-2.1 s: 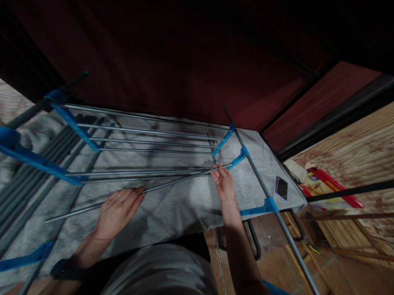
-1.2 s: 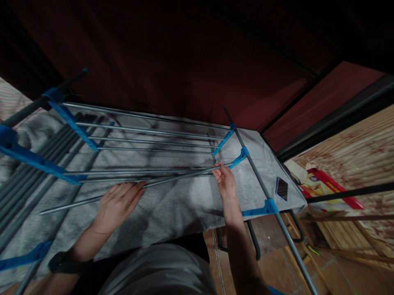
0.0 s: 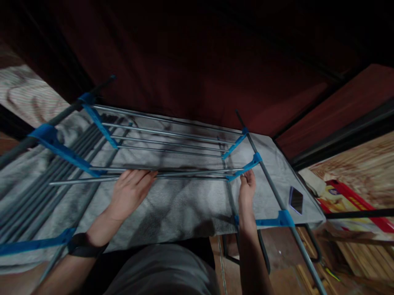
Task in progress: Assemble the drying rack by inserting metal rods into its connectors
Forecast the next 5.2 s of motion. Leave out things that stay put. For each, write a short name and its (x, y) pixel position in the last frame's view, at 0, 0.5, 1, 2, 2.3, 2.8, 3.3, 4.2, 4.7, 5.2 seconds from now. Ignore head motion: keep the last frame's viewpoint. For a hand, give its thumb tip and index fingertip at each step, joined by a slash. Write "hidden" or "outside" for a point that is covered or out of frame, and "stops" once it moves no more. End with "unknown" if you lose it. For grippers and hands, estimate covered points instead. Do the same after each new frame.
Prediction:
thin gray metal rod: (163, 174) (169, 174) (167, 165) (170, 161) (170, 160) (171, 157) (171, 159) (171, 165) stops
left hand: (155, 179)/(159, 175) (153, 175)/(159, 172) (153, 168)/(161, 165) (156, 163)/(161, 162) (156, 163)/(161, 162) (158, 161)/(162, 160) (158, 163)/(162, 162) (158, 167)/(162, 165) (158, 168)/(163, 165) (155, 169)/(162, 164)

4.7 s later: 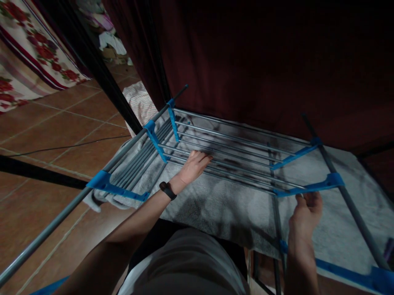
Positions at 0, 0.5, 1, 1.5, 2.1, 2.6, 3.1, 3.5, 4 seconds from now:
left hand: (208, 163)/(212, 161) (206, 163)/(212, 160) (156, 143)/(152, 137) unknown
right hand: (297, 193)/(305, 187) (297, 194)/(307, 187) (299, 193)/(310, 185) (299, 192)/(307, 181) (298, 193)/(307, 184) (301, 193)/(305, 190) (300, 193)/(305, 188) (296, 196)/(309, 188) (278, 202)/(284, 196)

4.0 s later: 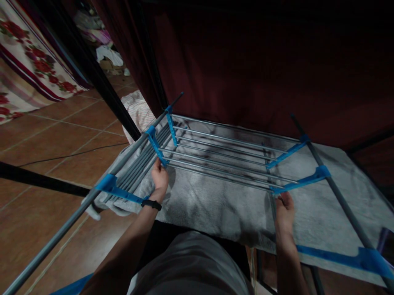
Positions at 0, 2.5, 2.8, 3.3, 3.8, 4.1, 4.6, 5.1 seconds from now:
thin gray metal rod: hidden hidden (167, 77) (207, 127) (220, 182) (213, 189) (211, 193) (213, 195)
right hand: (276, 199)/(281, 192) (249, 205)/(247, 197) (249, 205)/(246, 196) (253, 201)/(251, 196) (259, 207)/(257, 198) (260, 204)/(259, 202) (259, 204)/(257, 204) (249, 204)/(249, 203)

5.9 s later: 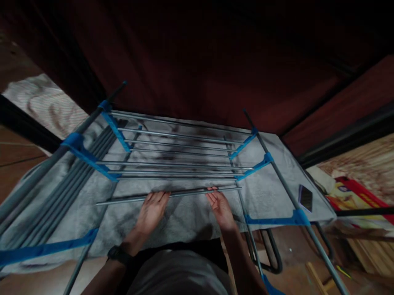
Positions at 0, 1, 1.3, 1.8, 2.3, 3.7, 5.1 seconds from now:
thin gray metal rod: (179, 193) (191, 190) (193, 192) (199, 192) (194, 191) (126, 156) (184, 189)
left hand: (164, 200)/(170, 196) (171, 197)/(174, 191) (173, 199)/(176, 193) (152, 194)/(154, 189) (136, 190)/(127, 185) (186, 188)/(178, 164) (174, 196)/(188, 186)
right hand: (214, 192)/(215, 190) (229, 187)/(230, 186) (218, 189)/(217, 188) (242, 190)/(242, 190) (237, 191)/(237, 190) (200, 191)/(197, 196) (226, 190)/(228, 187)

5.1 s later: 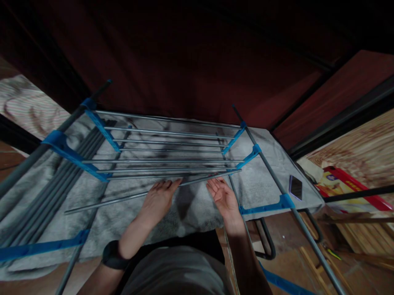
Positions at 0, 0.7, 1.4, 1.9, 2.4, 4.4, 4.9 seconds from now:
thin gray metal rod: (177, 185) (175, 193) (180, 192) (180, 190) (176, 190) (167, 190) (173, 188)
left hand: (167, 192)/(181, 182) (150, 198)/(155, 195) (133, 201)/(140, 195) (130, 200)/(132, 194) (115, 194)/(102, 203) (133, 186)/(127, 185) (137, 187)/(129, 186)
right hand: (217, 183)/(219, 180) (227, 188)/(230, 188) (235, 185)/(234, 187) unknown

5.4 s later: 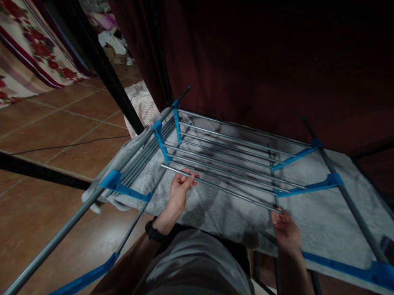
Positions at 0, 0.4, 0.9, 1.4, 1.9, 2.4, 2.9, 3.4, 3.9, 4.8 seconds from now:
thin gray metal rod: (215, 186) (215, 187) (212, 186) (219, 189) (221, 190) (226, 193) (229, 193) (229, 196) (219, 197) (223, 196)
left hand: (196, 176)/(188, 172) (197, 177)/(190, 174) (196, 177)/(189, 176) (192, 181)/(185, 184) (192, 183)/(192, 184) (197, 186)/(198, 187) (198, 188)/(200, 188) (218, 202)/(219, 200) (209, 199)/(214, 198) (211, 197)/(210, 195)

